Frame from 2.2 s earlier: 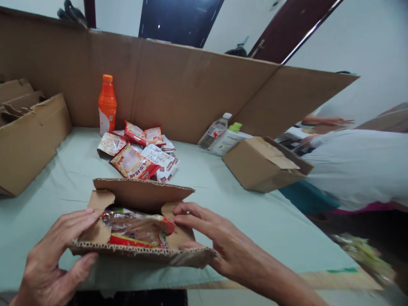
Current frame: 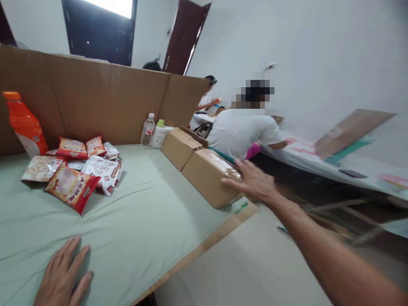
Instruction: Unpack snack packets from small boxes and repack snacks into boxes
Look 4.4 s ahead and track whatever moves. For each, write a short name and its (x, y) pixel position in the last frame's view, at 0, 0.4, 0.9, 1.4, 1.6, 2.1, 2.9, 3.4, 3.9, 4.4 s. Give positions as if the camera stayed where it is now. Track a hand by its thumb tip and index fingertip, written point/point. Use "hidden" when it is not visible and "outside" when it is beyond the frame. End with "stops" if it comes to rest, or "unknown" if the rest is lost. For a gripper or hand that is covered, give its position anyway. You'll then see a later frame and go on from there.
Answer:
small cardboard box: (212, 177) (189, 194) stops
small cardboard box with torn flaps: outside outside outside outside (27, 250) (32, 235) (22, 257) (17, 274) (43, 261) (60, 254)
large red snack packet: (71, 186) (71, 186) (74, 199) (121, 218) (141, 218) (141, 216) (88, 237) (34, 258) (35, 272) (63, 258)
left hand: (85, 268)/(90, 249) (91, 294)/(95, 265) outside outside outside outside outside outside outside (13, 303)/(29, 291)
right hand: (226, 174)/(235, 163) (144, 206)/(145, 190) (84, 199)/(91, 196) (132, 211)/(134, 207) (151, 208)/(153, 205) (142, 201)/(146, 187) unknown

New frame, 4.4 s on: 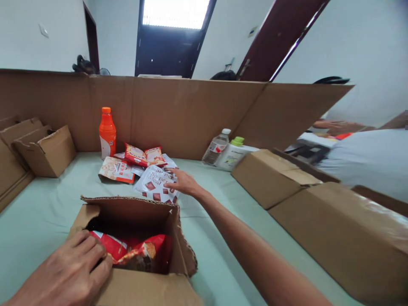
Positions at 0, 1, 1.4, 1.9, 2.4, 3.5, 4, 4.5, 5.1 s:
small cardboard box with torn flaps: (135, 248) (139, 254) (141, 261) (139, 262) (139, 261) (141, 259) (143, 261) (139, 263) (135, 256)
large red snack packet: (134, 252) (134, 252) (134, 252) (132, 255) (138, 267) stops
white Super Meal pouch: (156, 183) (223, 162) (126, 224) (128, 199) (130, 230) (132, 241) (132, 241) (132, 241) hidden
white Super Meal pouch: hidden (148, 195) (148, 195) (148, 195) (148, 195) (159, 190) (155, 191) (261, 116) (121, 239)
left hand: (103, 273)/(111, 270) (100, 278)/(114, 278) (96, 304)/(103, 280) (99, 303)/(108, 277) unknown
right hand: (165, 182)/(165, 173) (218, 184)/(229, 176) (163, 227)/(156, 242) (157, 208)/(153, 213) (168, 235)/(158, 241) (167, 188)/(170, 183) (163, 192)/(165, 188) (221, 185)/(223, 176) (152, 259)/(141, 247)

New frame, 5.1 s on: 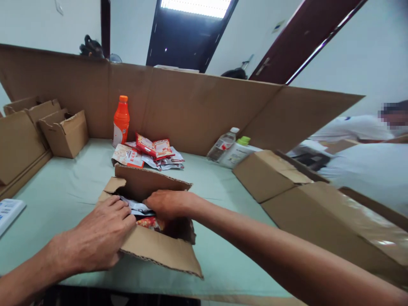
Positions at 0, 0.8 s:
left hand: (120, 243)/(131, 233) (118, 195)/(118, 180)
right hand: (163, 223)/(153, 215) (199, 205)/(191, 194)

